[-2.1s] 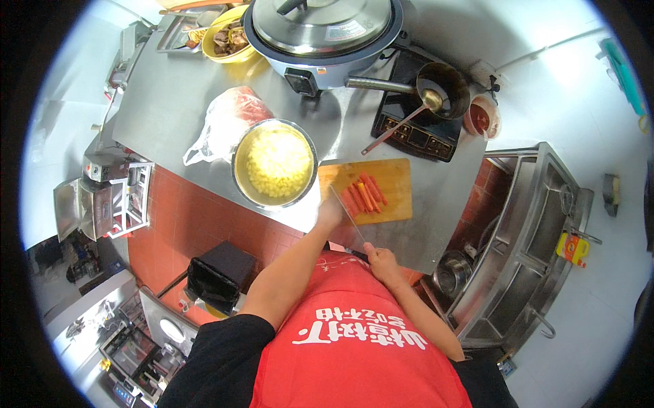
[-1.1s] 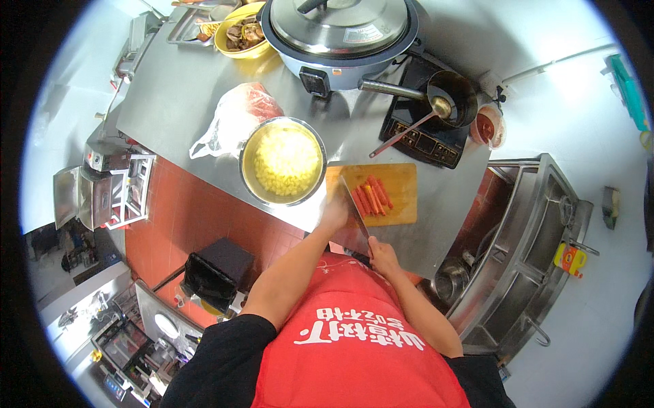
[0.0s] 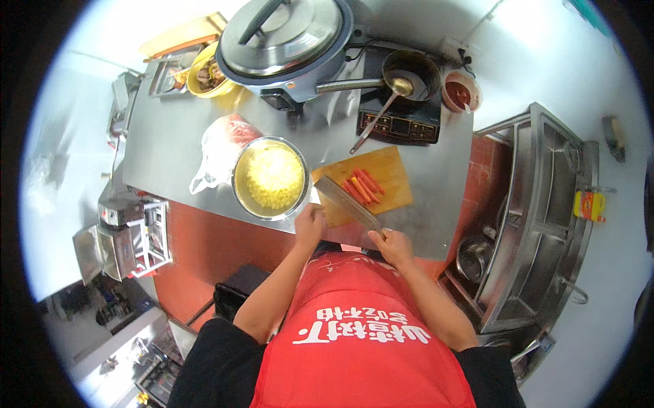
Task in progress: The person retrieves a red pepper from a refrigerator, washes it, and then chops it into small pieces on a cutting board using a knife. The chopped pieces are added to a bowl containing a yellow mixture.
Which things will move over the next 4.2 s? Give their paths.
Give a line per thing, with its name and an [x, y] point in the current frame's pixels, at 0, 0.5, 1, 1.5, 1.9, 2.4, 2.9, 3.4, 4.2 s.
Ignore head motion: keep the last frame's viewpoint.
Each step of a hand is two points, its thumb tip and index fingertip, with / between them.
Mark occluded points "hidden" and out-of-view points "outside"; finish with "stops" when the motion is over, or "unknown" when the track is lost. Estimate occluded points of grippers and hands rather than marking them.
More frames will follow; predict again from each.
steel cleaver with wooden handle: [349, 205] [405, 221] [390, 229] [376, 209] [375, 201] [360, 200] [365, 199] [358, 199] [357, 197]
left hand: [320, 211]/[322, 209] [353, 207]/[375, 181] [352, 210]/[360, 177] [352, 212]/[352, 172] [352, 212]/[348, 174] [355, 211]/[350, 175] [354, 210]/[349, 173] [353, 210]/[346, 175] [349, 212]/[343, 175]
right hand: [370, 233]/[382, 242] [410, 258]/[409, 265] [390, 253]/[382, 268] [382, 236]/[380, 255] [379, 234]/[374, 250] [372, 236]/[371, 250] [374, 228]/[372, 245] [371, 235]/[371, 250] [369, 232]/[370, 248]

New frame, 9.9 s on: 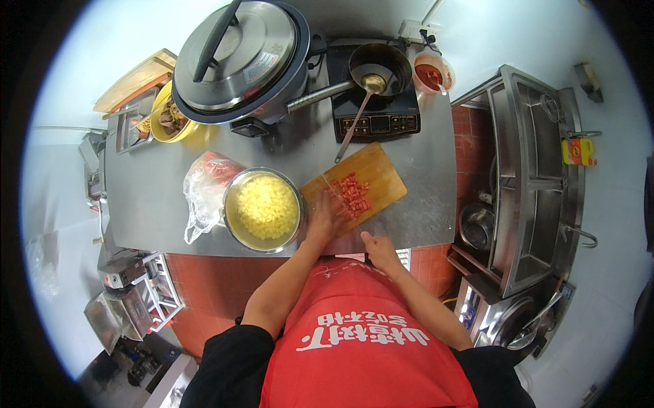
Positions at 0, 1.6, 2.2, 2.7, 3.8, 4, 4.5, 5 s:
left hand: [342, 219]/[325, 190] [349, 227]/[328, 190] [348, 222]/[325, 189] [343, 220]/[325, 190] [333, 214]/[326, 201] [332, 212]/[327, 201] stops

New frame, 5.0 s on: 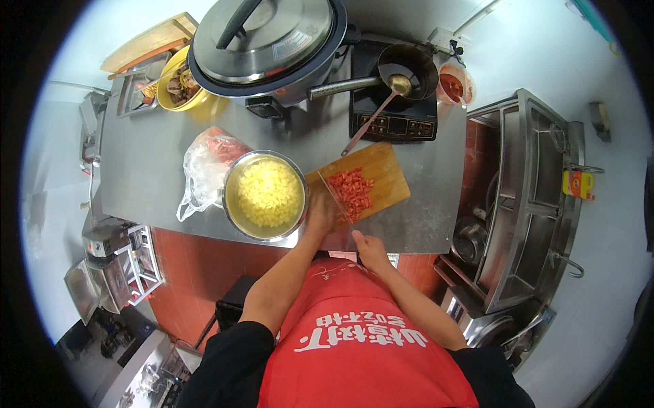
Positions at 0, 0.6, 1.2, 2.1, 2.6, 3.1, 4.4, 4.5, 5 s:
left hand: [330, 203]/[327, 196] [331, 206]/[327, 199] [331, 204]/[328, 198] [332, 219]/[334, 206] [335, 207]/[328, 200] [334, 209]/[330, 202] [331, 211]/[327, 207] stops

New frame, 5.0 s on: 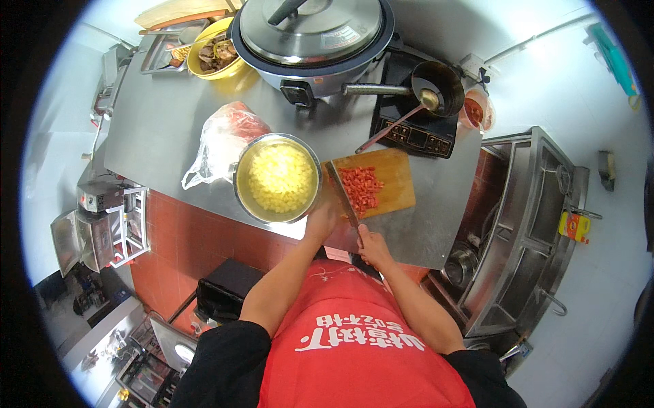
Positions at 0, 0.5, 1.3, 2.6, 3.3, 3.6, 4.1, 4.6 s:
steel cleaver with wooden handle: [343, 194] [341, 194] [360, 192] [314, 191] [314, 183] [367, 192] [405, 214] [359, 223]
left hand: [335, 213]/[331, 208] [340, 217]/[335, 214] [345, 206]/[342, 203] [291, 181]/[282, 162] [312, 198]/[293, 166] [287, 188]/[275, 168] [354, 190]/[343, 168] [363, 201]/[358, 187]
right hand: [362, 225]/[362, 247] [359, 224]/[360, 247] [377, 228]/[378, 244] [355, 219]/[369, 209] [360, 199]/[355, 224] [422, 228]/[407, 251] [422, 242]/[412, 259] [368, 249]/[358, 265]

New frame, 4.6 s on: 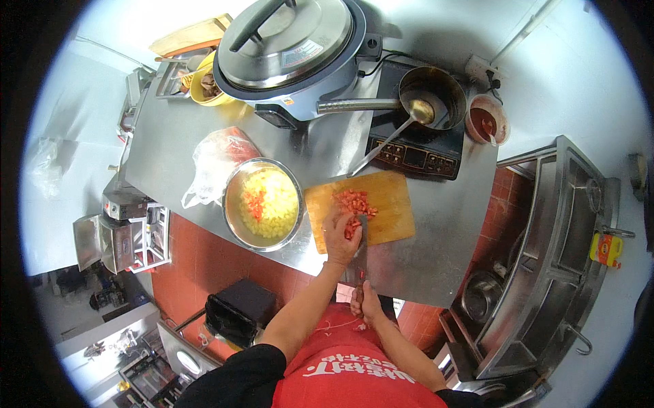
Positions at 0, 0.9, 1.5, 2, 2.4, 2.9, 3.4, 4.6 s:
steel cleaver with wooden handle: [359, 252] [325, 238] [401, 229] [376, 226] [284, 199] [371, 228] [365, 221] [382, 229]
cut red pepper pieces: [353, 212] [349, 206] [363, 205] [366, 215] [269, 196] [262, 195] stops
left hand: [359, 228]/[351, 214] [269, 192]/[265, 184] [363, 206]/[359, 188] [375, 216]/[371, 204] [280, 195]/[272, 185] [279, 201]/[279, 194] [325, 258]/[320, 249] [337, 255]/[334, 251]
right hand: [366, 280]/[355, 297] [357, 275]/[350, 300] [417, 262]/[403, 281] [384, 264]/[368, 282] [309, 239]/[307, 266] [393, 267]/[384, 289] [389, 252]/[404, 255] [408, 264]/[408, 280]

